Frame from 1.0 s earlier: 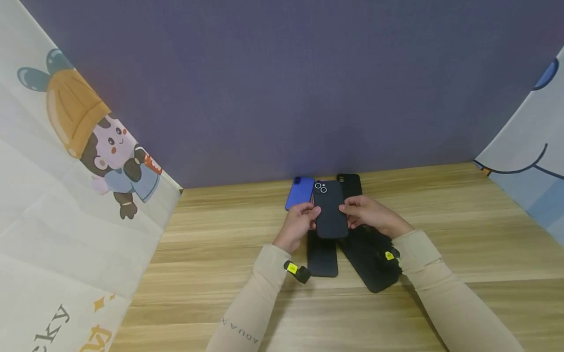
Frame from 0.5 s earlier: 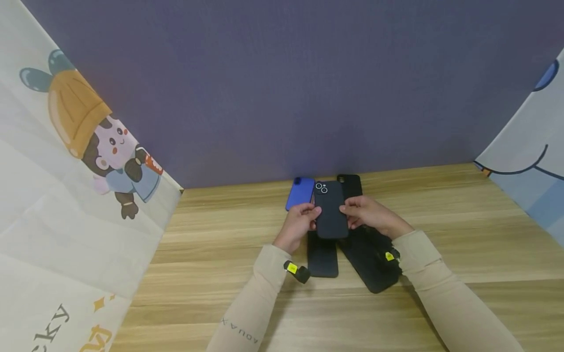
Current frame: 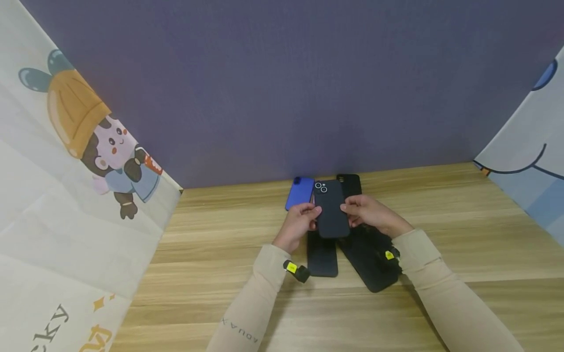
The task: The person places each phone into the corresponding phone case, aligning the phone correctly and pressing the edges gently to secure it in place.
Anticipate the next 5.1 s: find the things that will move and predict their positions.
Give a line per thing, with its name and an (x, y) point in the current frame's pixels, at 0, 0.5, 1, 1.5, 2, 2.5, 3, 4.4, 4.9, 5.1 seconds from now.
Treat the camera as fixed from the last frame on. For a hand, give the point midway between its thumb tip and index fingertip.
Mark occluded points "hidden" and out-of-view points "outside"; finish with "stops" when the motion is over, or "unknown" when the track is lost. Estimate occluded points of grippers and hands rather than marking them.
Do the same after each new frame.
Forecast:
phone in black case with diagonal cameras: (330, 208) (333, 208) (336, 206) (355, 194) (386, 191) (388, 195) (384, 192) stops
left hand: (325, 209) (325, 209) (326, 211) (324, 211) (323, 215) (321, 216) (321, 221) (329, 235) stops
right hand: (346, 212) (347, 210) (352, 207) (372, 198) (400, 193) (405, 200) (401, 193) (391, 190) (367, 186) (356, 194)

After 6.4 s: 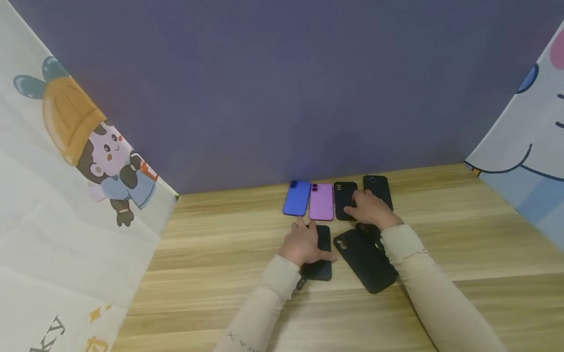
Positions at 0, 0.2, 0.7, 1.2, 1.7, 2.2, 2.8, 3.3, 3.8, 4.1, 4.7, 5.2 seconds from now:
dark gray phone with vertical cameras: (317, 253) (317, 253) (318, 253) (319, 252) (320, 252) (319, 250) (315, 250) (317, 242) (318, 225) (317, 219) (314, 214) (311, 210)
black phone case: (346, 200) (347, 201) (346, 201) (345, 201) (346, 199) (346, 197) (350, 197) (353, 187) (355, 184) (353, 182) stops
left hand: (327, 240) (327, 242) (326, 242) (326, 239) (325, 240) (323, 242) (317, 242) (317, 238) (312, 218) (312, 217) (308, 211) (303, 206)
right hand: (352, 205) (354, 202) (353, 203) (355, 202) (357, 200) (357, 202) (366, 202) (367, 191) (369, 190) (368, 190) (367, 187) (366, 192)

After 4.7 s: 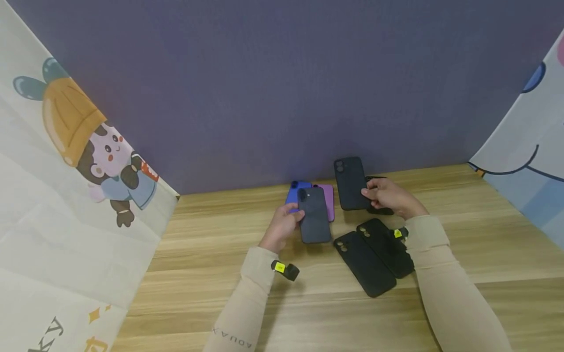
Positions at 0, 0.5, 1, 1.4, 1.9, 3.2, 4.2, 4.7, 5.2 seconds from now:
black phone case: (352, 183) (350, 184) (347, 185) (344, 185) (342, 188) (337, 193) (334, 196) (333, 198) (331, 200)
right hand: (367, 188) (366, 193) (364, 193) (361, 192) (360, 194) (358, 200) (354, 203) (353, 205) (350, 207)

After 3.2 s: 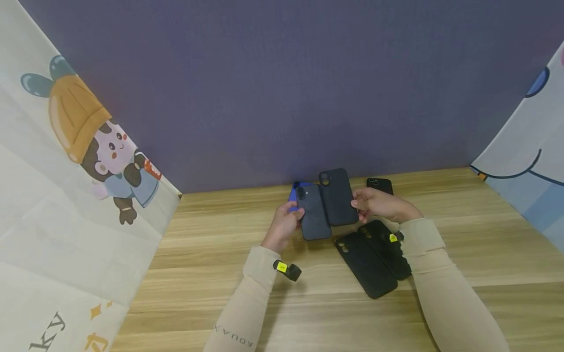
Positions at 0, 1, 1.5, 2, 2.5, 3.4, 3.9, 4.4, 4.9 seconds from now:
black phone case: (338, 197) (335, 200) (334, 202) (332, 204) (331, 205) (328, 206) stops
right hand: (359, 205) (356, 208) (354, 209) (352, 212) (350, 213) (348, 213) stops

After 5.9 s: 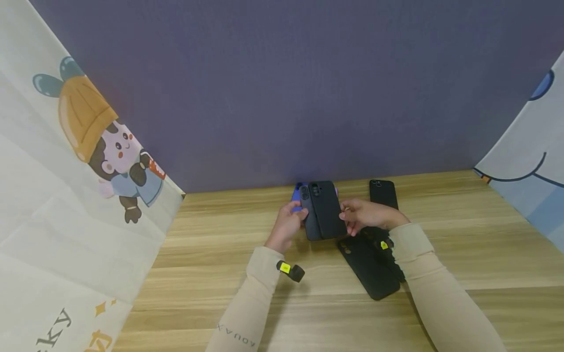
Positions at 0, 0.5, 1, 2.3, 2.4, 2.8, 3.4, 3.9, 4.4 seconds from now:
left hand: (309, 208) (309, 208) (309, 208) (308, 212) (308, 212) (310, 209) (315, 209) (323, 210) (319, 211)

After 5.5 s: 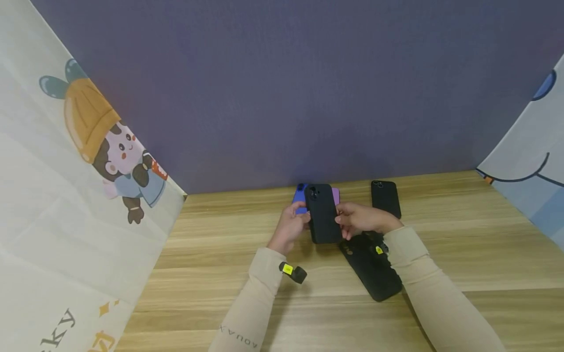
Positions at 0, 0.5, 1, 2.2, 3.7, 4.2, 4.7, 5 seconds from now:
left hand: (314, 211) (314, 209) (320, 201) (326, 215) (320, 217) stops

